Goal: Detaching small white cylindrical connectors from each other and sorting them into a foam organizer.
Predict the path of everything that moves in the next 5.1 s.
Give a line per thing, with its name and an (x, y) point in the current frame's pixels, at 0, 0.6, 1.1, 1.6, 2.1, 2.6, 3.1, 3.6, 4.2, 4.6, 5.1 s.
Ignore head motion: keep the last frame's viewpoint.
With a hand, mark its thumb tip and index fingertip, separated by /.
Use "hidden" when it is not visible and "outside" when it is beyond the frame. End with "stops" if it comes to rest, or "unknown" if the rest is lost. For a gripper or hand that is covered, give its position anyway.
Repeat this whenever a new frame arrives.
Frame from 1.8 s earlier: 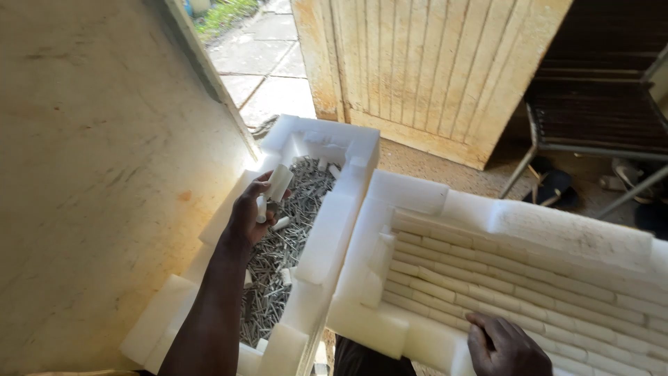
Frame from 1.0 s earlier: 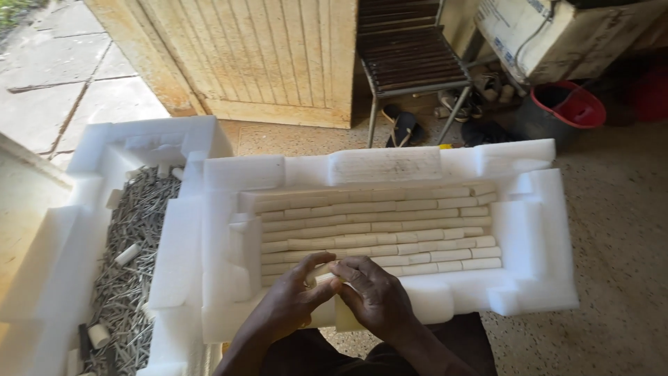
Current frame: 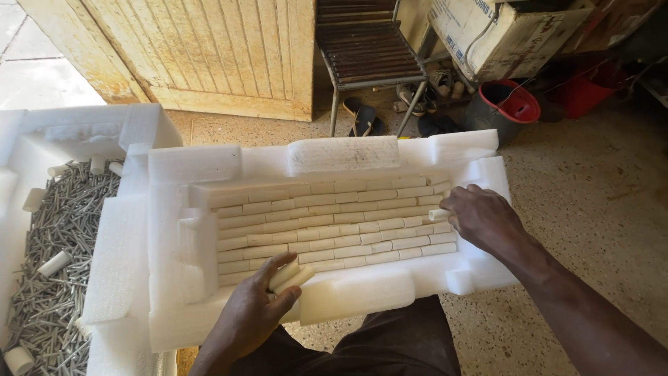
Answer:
short white tube connector: (295, 280) (295, 281) (293, 287) (293, 290) (244, 235) (229, 240) (229, 240) (229, 240) (229, 240) (229, 240) hidden
short white tube connector: (284, 275) (283, 275) (280, 277) (227, 270) (203, 274) (213, 283) (278, 234) (265, 236) (265, 235) (265, 235) hidden
short white tube connector: hidden hidden hidden hidden hidden hidden hidden (215, 331) (218, 323) (307, 224) (303, 228)
left hand: (295, 291)/(297, 258) (296, 292)/(297, 259) (288, 280)/(295, 262) (221, 279)/(228, 254) (199, 279)/(204, 262) (228, 282)/(222, 272) (210, 279)/(223, 264) (185, 282)/(234, 282) (179, 290)/(223, 256) (214, 279)/(229, 261) (234, 284)/(238, 271)
right hand: (449, 219)/(442, 209) (446, 208)/(438, 209) (294, 299)/(292, 280) (302, 297)/(298, 281) (253, 241)/(253, 230) (228, 282)/(210, 267) (276, 241)/(281, 226) (262, 248)/(264, 227) (213, 328)/(204, 311) (319, 235)/(308, 217) (305, 233)/(296, 223)

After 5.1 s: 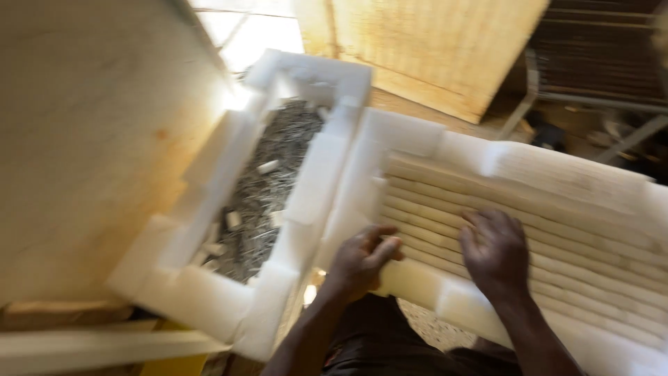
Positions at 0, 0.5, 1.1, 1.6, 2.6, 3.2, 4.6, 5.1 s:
short white tube connector: hidden hidden hidden hidden hidden hidden (273, 216) (267, 183)
short white tube connector: (234, 219) (243, 203) (254, 184) hidden hidden hidden hidden hidden
left hand: (396, 241)/(397, 232) (265, 211)/(284, 187) (257, 192)/(264, 179) (261, 172)/(268, 164) (317, 135)/(320, 139) (308, 152)/(311, 152) (275, 227)/(274, 217) (278, 191)/(268, 179)
right hand: (468, 227)/(463, 213) (449, 235)/(445, 222) (442, 235)/(440, 225) (448, 244)/(449, 231) (445, 246)/(444, 234) (444, 241)/(441, 232) (443, 236)/(436, 229) (435, 240)/(433, 233)

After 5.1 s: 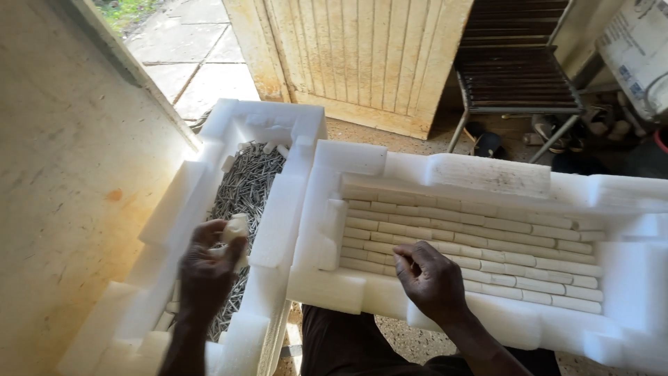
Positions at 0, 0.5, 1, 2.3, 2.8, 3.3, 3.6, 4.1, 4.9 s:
long white tube connector: (239, 227) (393, 238) (461, 232) (459, 240) (459, 240) hidden hidden hidden hidden
short white tube connector: (230, 232) (379, 237) (386, 234) (431, 259) (507, 239) (492, 247) hidden hidden hidden
short white tube connector: hidden (365, 256) (369, 253) hidden (389, 256) (413, 276) (444, 252) (519, 246) (517, 248)
left hand: (243, 237)/(232, 227) (390, 246)/(379, 239) (396, 245)/(387, 237) (421, 273)/(418, 237) (413, 251)/(409, 238) (395, 245)/(397, 236) (396, 245)/(401, 236) (388, 235)/(400, 236) (408, 253)/(402, 217)
right hand: (399, 258)/(396, 252) (396, 267)/(394, 250) (474, 249)/(468, 229) (419, 264)/(425, 249) (504, 233)/(500, 234) (394, 282)/(402, 259) (444, 265)/(447, 251) (522, 254)/(510, 247) (413, 265)/(419, 248)

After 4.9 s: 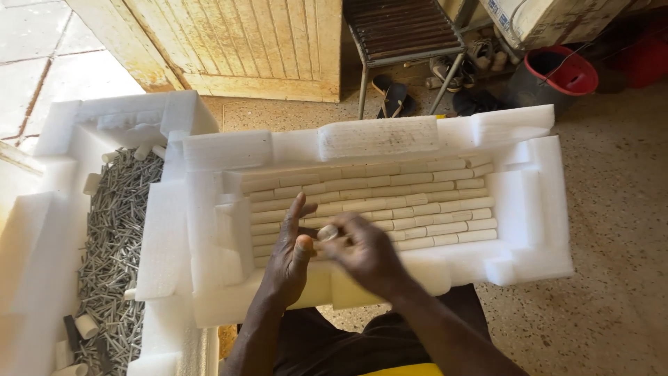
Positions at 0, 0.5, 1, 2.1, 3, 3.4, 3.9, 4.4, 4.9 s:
short white tube connector: (329, 233) (442, 195) hidden hidden hidden hidden hidden hidden hidden
left hand: (305, 239)/(302, 198) (304, 228)/(312, 206) (323, 231)/(324, 214) (83, 347)/(93, 324) (93, 348)/(95, 320) (74, 361)/(86, 335) (114, 364)/(70, 357) (111, 366)/(90, 371) (100, 319)/(96, 321)
right hand: (319, 246)/(323, 227) (450, 201)/(433, 189) (428, 212)/(416, 196) (368, 239)/(360, 228) stops

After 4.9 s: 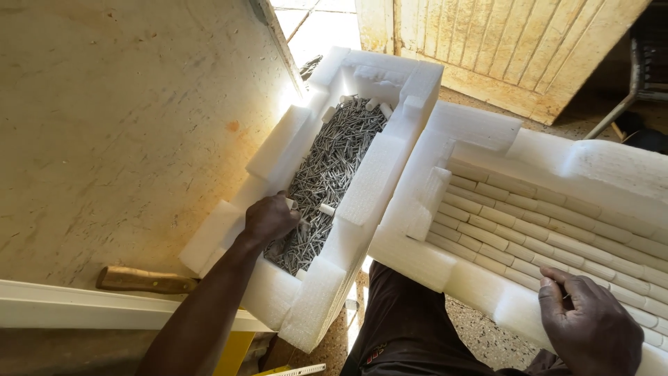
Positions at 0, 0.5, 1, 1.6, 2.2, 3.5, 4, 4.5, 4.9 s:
short white tube connector: (290, 204) (301, 177) (548, 280) (561, 285) outside outside outside outside hidden
short white tube connector: hidden (293, 191) (378, 230) (507, 288) (509, 280) (506, 284) (503, 285) (498, 267) (522, 290)
left hand: (295, 212)/(290, 211) (305, 182)/(294, 181) (540, 294)/(542, 266) (535, 295)/(527, 272) (535, 284)/(529, 270) (531, 288)/(526, 277) (532, 291)/(522, 277) (526, 271)/(523, 261) (485, 240)/(525, 249)
right hand: (551, 280)/(546, 267) (546, 286)/(541, 272) (538, 294)/(549, 272) (536, 289)/(538, 269) outside outside outside (500, 294)/(517, 279) (524, 305)/(526, 281)

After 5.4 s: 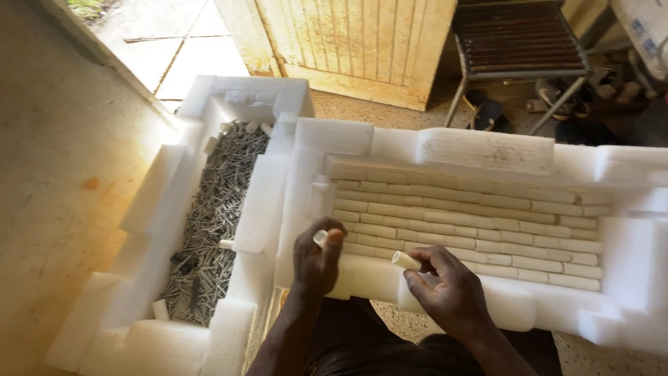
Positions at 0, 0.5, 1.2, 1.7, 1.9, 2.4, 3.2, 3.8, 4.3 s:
short white tube connector: (407, 261) (347, 190) (338, 187) (338, 187) (338, 187) (338, 187) (338, 187) hidden hidden
short white tube connector: (322, 239) (338, 260) (331, 257) (371, 192) (370, 187) (365, 188) (365, 188) hidden hidden
short white tube connector: hidden hidden hidden hidden hidden (318, 260) (396, 193) (394, 196) hidden
left hand: (336, 232)/(345, 238) (359, 254)/(353, 257) (312, 243)/(337, 206) (316, 254)/(334, 220) (319, 254)/(337, 221) (290, 258)/(306, 203) (326, 248)/(339, 240) (338, 247)/(343, 243) (234, 265)/(242, 255)
right hand: (411, 276)/(411, 256) (348, 194)/(350, 184) (331, 275)/(329, 247) (381, 200)/(377, 188) (376, 199)/(373, 194) (314, 269)/(308, 253) (397, 197)/(405, 189) (399, 203)/(394, 195) (377, 269)/(376, 255)

